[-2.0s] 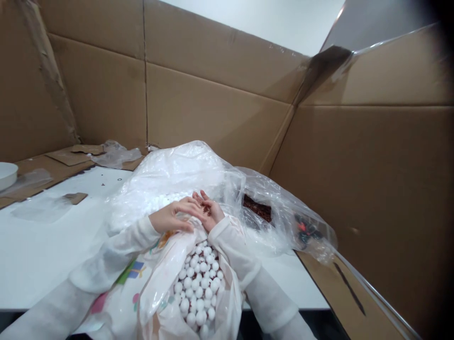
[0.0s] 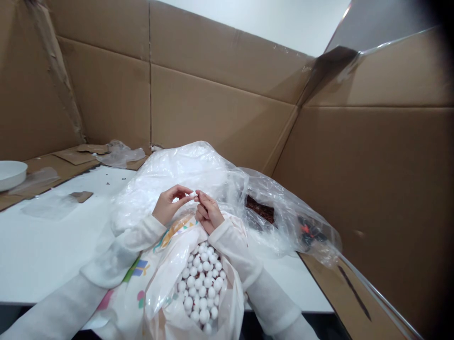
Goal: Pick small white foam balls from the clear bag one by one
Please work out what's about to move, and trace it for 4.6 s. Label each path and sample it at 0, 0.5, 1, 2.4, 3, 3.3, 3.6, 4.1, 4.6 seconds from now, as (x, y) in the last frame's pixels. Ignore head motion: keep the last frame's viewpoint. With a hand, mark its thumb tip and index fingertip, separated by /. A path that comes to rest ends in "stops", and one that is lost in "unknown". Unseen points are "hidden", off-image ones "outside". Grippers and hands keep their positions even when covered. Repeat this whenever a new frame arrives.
right hand: (200, 194)/(196, 192) (201, 192)/(200, 201) (200, 193)/(197, 201) (200, 194)/(199, 199) (203, 192)/(197, 197) (201, 192)/(198, 196) (204, 193)/(202, 197) stops

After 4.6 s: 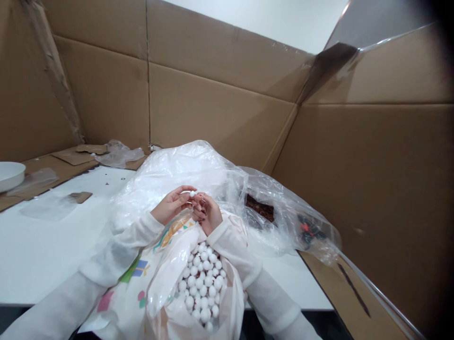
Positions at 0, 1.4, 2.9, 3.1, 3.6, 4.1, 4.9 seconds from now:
small white foam ball: (193, 195) (234, 250) hidden hidden hidden hidden hidden
small white foam ball: hidden hidden hidden hidden (187, 193) (194, 195) (196, 197)
left hand: (191, 195)/(195, 191) (201, 223)/(203, 226) (202, 219)/(210, 232) (177, 187)/(183, 188) (187, 196)/(187, 191) (195, 199)/(193, 185) (196, 199)/(191, 179)

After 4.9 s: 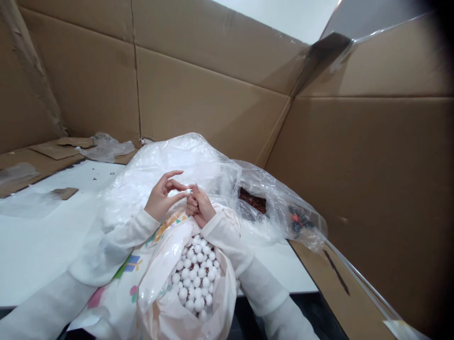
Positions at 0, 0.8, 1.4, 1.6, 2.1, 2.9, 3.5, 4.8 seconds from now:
small white foam ball: (189, 191) (187, 191) (192, 220) hidden hidden hidden hidden hidden
left hand: (189, 193)/(183, 173) (188, 193)/(181, 170) (192, 214)/(198, 192) (193, 203)/(198, 201) (170, 195)/(171, 195) (189, 198)/(189, 193) (190, 199)/(183, 200) (190, 200)/(183, 200)
right hand: (196, 184)/(189, 191) (192, 186)/(192, 201) (194, 191)/(191, 186) (196, 197)/(196, 187) (193, 195)/(197, 186) (191, 194)/(192, 183) (191, 190)/(196, 176) (195, 185)/(192, 174)

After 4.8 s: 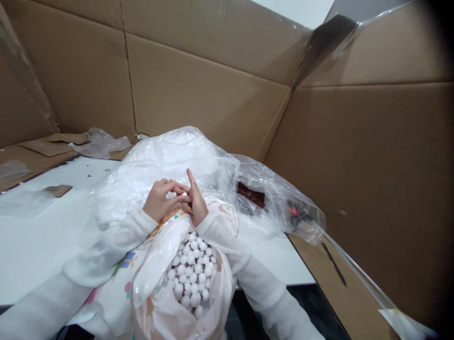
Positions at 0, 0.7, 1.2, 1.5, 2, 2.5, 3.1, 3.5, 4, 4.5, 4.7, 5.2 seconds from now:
small white foam ball: (185, 195) (185, 197) (183, 191) (180, 186) (180, 187) hidden hidden hidden hidden (198, 194) (179, 180) (183, 185)
left hand: (186, 195)/(180, 196) (187, 197)/(181, 197) (184, 192)/(181, 189) (181, 188)/(177, 177) (180, 188)/(178, 181) (187, 205)/(189, 201) (208, 248)/(210, 253) (211, 248)/(212, 254) (213, 266)/(217, 267) (199, 188)/(200, 194) (180, 176)/(184, 177) (181, 183)/(178, 182)
right hand: (191, 180)/(188, 170) (190, 182)/(188, 171) (194, 181)/(191, 172) (185, 182)/(173, 189) (182, 185)/(175, 193) (193, 178)/(175, 183) (188, 182)/(176, 185) (188, 182)/(176, 185) (188, 182)/(176, 185) (189, 184)/(180, 184) (191, 181)/(187, 176) (179, 192)/(180, 181)

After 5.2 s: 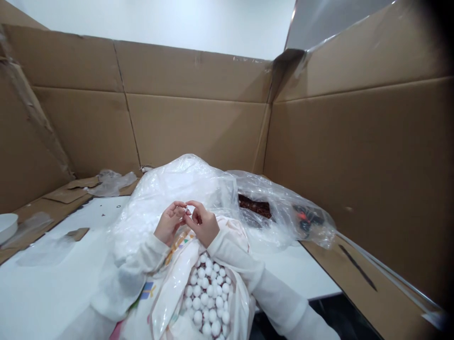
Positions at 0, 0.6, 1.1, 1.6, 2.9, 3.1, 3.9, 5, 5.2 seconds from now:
left hand: (186, 208)/(184, 207) (188, 212)/(184, 215) (187, 210)/(185, 216) (187, 208)/(186, 214) (179, 219)/(179, 218) (182, 213)/(181, 212) (188, 213)/(188, 207) (187, 211)/(185, 205) (190, 213)/(185, 208)
right hand: (186, 217)/(185, 206) (187, 217)/(184, 210) (187, 217)/(183, 212) (187, 215)/(187, 206) (201, 214)/(204, 200) (199, 209)/(203, 201) (198, 203)/(198, 204) (195, 205)/(196, 206) (194, 205)/(198, 209)

